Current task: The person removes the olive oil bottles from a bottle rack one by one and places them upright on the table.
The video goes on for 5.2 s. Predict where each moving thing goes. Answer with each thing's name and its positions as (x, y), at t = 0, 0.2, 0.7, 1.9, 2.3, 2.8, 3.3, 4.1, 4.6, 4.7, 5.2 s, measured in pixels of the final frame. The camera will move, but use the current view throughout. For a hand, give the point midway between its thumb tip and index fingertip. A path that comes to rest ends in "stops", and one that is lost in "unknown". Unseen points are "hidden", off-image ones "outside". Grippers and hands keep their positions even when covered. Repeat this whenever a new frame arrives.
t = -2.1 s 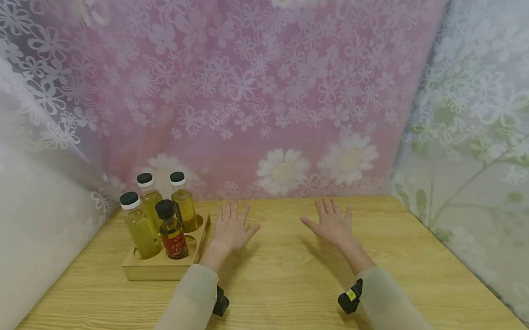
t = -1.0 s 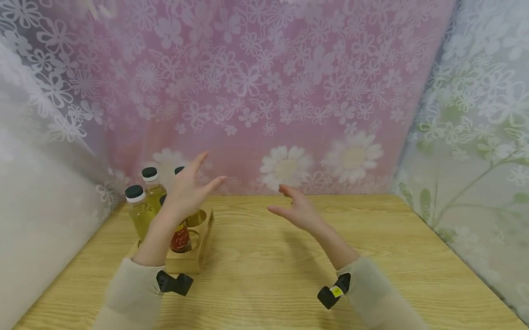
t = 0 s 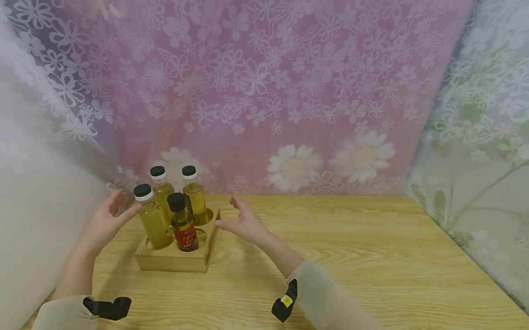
wooden bottle rack: (179, 247) (179, 247) (180, 247) (182, 250) (188, 251) (197, 252) (213, 253) (247, 255) (266, 259) (268, 260) (271, 260)
oil bottle with black label: (194, 197) (194, 197) (194, 197) (197, 200) (201, 199) (209, 199) (225, 199) (258, 194) (278, 197) (280, 198) (282, 199)
dark oil bottle with red label: (183, 225) (183, 225) (183, 225) (186, 227) (193, 227) (203, 227) (220, 228) (256, 231) (278, 236) (279, 237) (282, 238)
clear yellow oil bottle: (164, 193) (164, 193) (164, 193) (165, 195) (169, 196) (178, 196) (196, 196) (229, 195) (247, 194) stops
clear yellow oil bottle: (153, 219) (153, 219) (153, 219) (156, 223) (161, 223) (171, 224) (188, 223) (224, 227) (245, 232) (247, 233) (250, 233)
left hand: (137, 196) (139, 212) (155, 237) (163, 241) (168, 242) (177, 243) (192, 242) (225, 245) (242, 250) unknown
right hand: (229, 207) (226, 216) (214, 237) (212, 240) (219, 241) (229, 242) (245, 242) (279, 246) (300, 251) (303, 252) (307, 243)

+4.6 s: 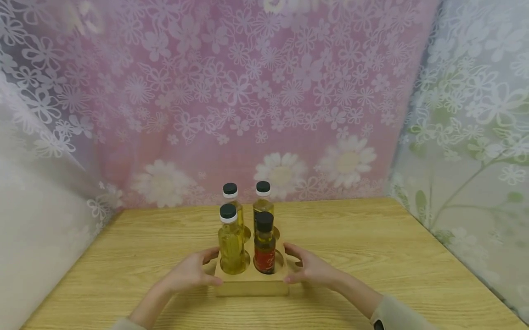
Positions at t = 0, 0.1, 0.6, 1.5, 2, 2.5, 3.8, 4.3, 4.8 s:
oil bottle with black label: (264, 204) (266, 205) (268, 206) (268, 207) (275, 193) (311, 188) (361, 212) stops
right hand: (288, 258) (290, 258) (295, 249) (274, 216) (279, 197) (316, 188) (367, 208) (375, 214) (333, 218)

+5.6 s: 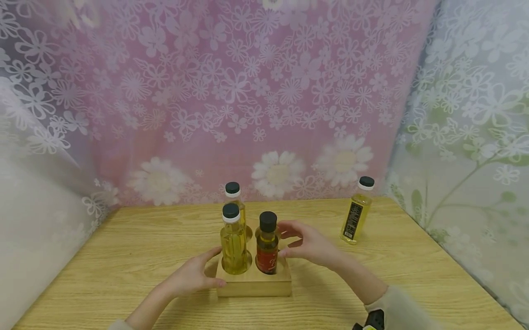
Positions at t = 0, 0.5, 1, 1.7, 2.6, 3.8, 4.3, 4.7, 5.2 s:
dark oil bottle with red label: (267, 245) (267, 243) (271, 241) (293, 222) (350, 224) (385, 242) stops
right hand: (282, 237) (269, 242) (273, 235) (298, 215) (355, 216) (388, 234) (389, 235) (400, 238) (387, 235)

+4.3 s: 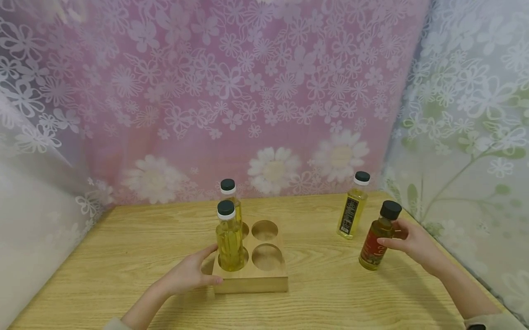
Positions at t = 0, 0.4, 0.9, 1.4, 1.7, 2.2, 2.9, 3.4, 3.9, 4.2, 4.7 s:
right hand: (384, 230) (396, 233) (382, 230) (333, 218) (310, 212) (289, 204) (256, 199) (240, 204) (235, 205) (236, 206) (241, 194)

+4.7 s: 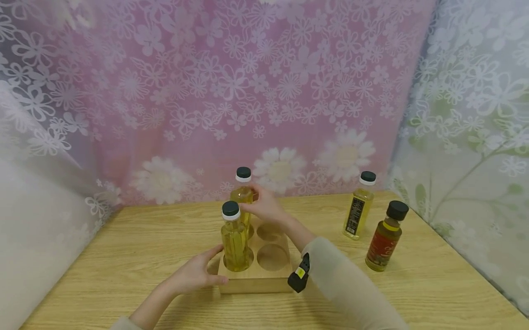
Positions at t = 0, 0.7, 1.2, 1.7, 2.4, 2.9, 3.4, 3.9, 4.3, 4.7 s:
clear yellow oil bottle: (243, 199) (276, 182) (304, 192) (312, 207) (312, 210) stops
right hand: (246, 195) (281, 175) (307, 184) (316, 198) (318, 200) (327, 200) (296, 209) (257, 221) (238, 229) (235, 229)

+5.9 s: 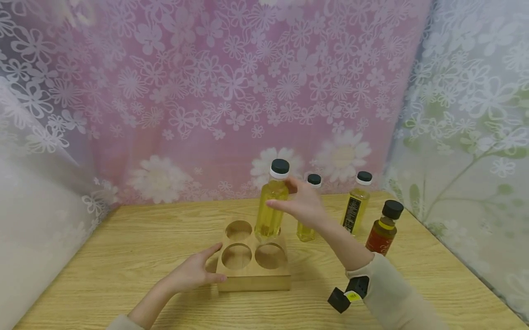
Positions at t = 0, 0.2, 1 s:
clear yellow oil bottle: (272, 202) (290, 201) (324, 230)
right hand: (276, 192) (295, 192) (328, 215)

